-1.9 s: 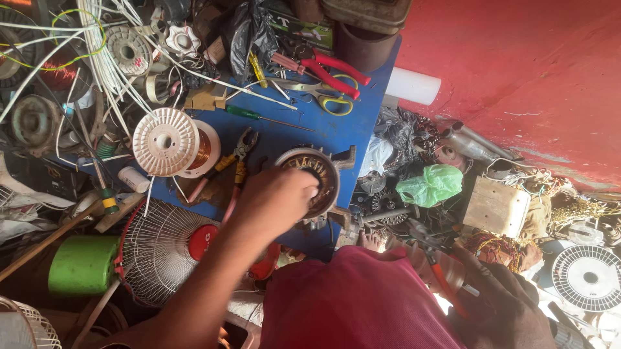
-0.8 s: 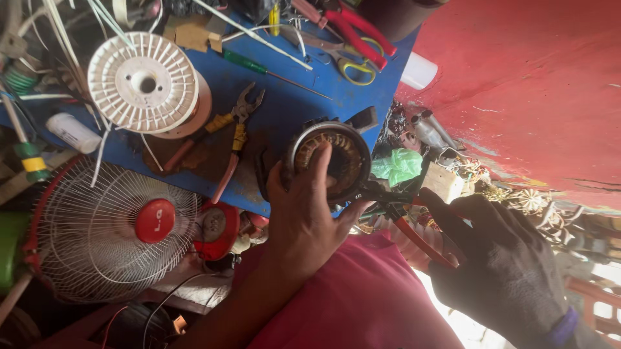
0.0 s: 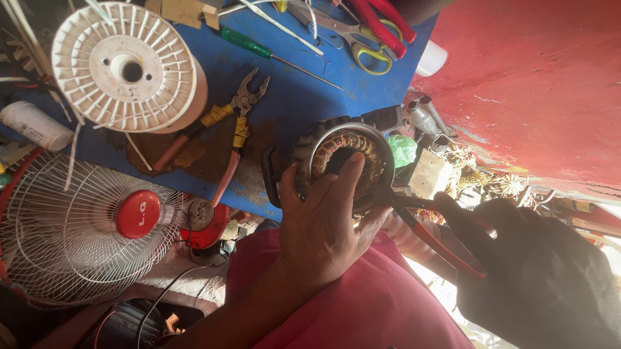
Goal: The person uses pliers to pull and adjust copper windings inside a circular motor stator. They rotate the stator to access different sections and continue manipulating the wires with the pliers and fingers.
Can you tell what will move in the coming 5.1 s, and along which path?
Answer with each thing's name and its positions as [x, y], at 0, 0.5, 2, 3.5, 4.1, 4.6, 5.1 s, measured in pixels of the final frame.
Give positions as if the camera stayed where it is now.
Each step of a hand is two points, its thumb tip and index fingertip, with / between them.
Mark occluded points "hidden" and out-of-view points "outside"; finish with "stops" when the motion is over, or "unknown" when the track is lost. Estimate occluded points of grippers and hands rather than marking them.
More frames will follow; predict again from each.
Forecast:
motor stator with copper windings: [344, 167] [345, 164] [338, 162] [354, 165] [368, 152] [362, 160] [355, 149]
orange-red handled cutting pliers: [425, 221] [423, 212] [400, 204] [479, 245] [495, 234] [417, 124] [397, 123]
left hand: [389, 211]/[356, 153] [387, 212]/[360, 157] [387, 208]/[354, 149] [366, 195]/[378, 180] [383, 194]/[389, 156] [378, 181]/[386, 161] [340, 164]/[368, 139]
right hand: [479, 256]/[446, 209] [477, 252]/[439, 196] [439, 253]/[439, 185] [457, 273]/[476, 220] [453, 271]/[479, 205] [389, 144]/[392, 97] [330, 27]/[300, 2]

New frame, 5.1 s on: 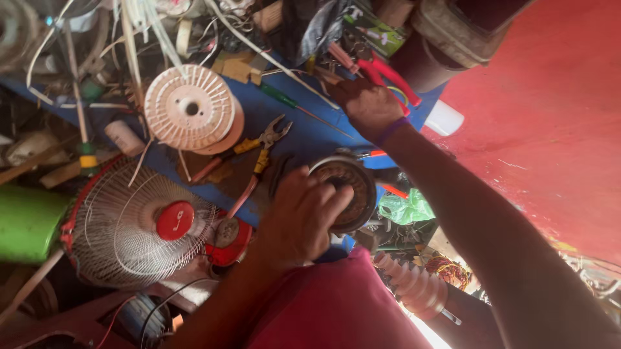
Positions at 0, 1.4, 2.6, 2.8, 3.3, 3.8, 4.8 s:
motor stator with copper windings: [340, 193] [324, 192] [319, 187] [319, 187] [319, 186] [323, 185] [323, 190]
left hand: [329, 204]/[347, 186] [331, 240]/[275, 161] [312, 223]/[280, 136] [315, 222]/[278, 135] [320, 220]/[273, 136] [314, 220]/[275, 135] [312, 226]/[275, 138]
right hand: [341, 98]/[320, 79] [387, 121]/[384, 96] [315, 201]/[311, 193] [323, 203]/[313, 195] [324, 207]/[311, 195] [327, 204]/[320, 200] [327, 213]/[320, 200]

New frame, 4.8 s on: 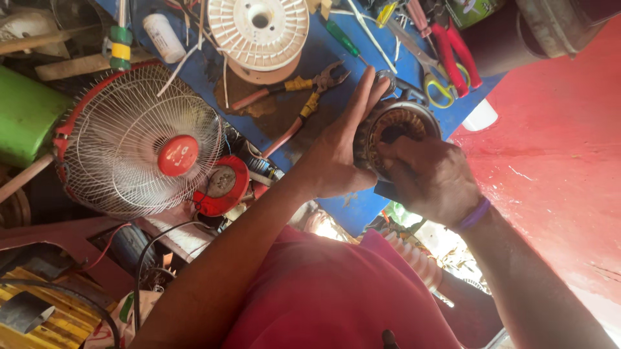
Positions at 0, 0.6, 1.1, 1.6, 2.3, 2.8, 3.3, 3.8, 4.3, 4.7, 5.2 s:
motor stator with copper windings: [397, 138] [408, 133] [424, 134] [419, 137] [402, 138] [394, 131] [388, 130] stops
left hand: [367, 174]/[366, 64] [370, 173]/[377, 75] [380, 182]/[403, 119] [386, 180]/[394, 146] [387, 179]/[367, 121] [387, 174]/[367, 118] stops
right hand: [392, 163]/[386, 148] [396, 183]/[378, 161] [455, 171]/[455, 149] [433, 161]/[433, 150] [397, 154]/[399, 139] [386, 153]/[387, 141] [387, 148]/[385, 136] [387, 149]/[386, 138] [387, 149]/[386, 137] [384, 151]/[383, 138] [387, 152]/[389, 136]

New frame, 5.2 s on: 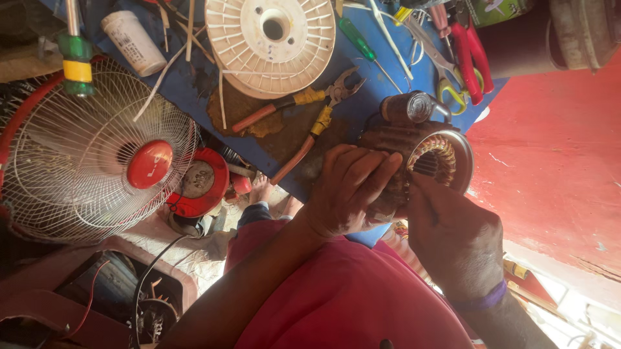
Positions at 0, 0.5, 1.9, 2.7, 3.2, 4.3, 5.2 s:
motor stator with copper windings: [418, 165] [415, 165] [428, 172] [416, 161] stops
left hand: [411, 210]/[396, 159] [410, 210]/[394, 157] [414, 216]/[402, 160] [398, 199]/[398, 154] [390, 191]/[398, 151] [403, 203]/[398, 151] [405, 207]/[398, 152]
right hand: [414, 193]/[415, 174] [411, 195]/[414, 181] [427, 181]/[429, 163] [410, 170]/[413, 158] [413, 171]/[415, 157] [408, 181]/[411, 163] [410, 177]/[412, 157]

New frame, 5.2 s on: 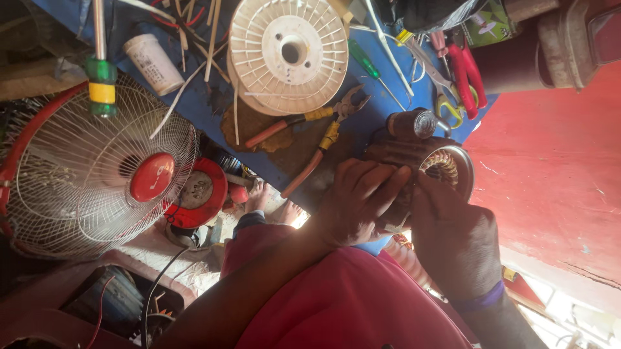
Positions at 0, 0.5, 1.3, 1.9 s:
right hand: [416, 195]/[416, 176] [417, 199]/[416, 180] [428, 194]/[431, 188] [424, 191]/[425, 179]

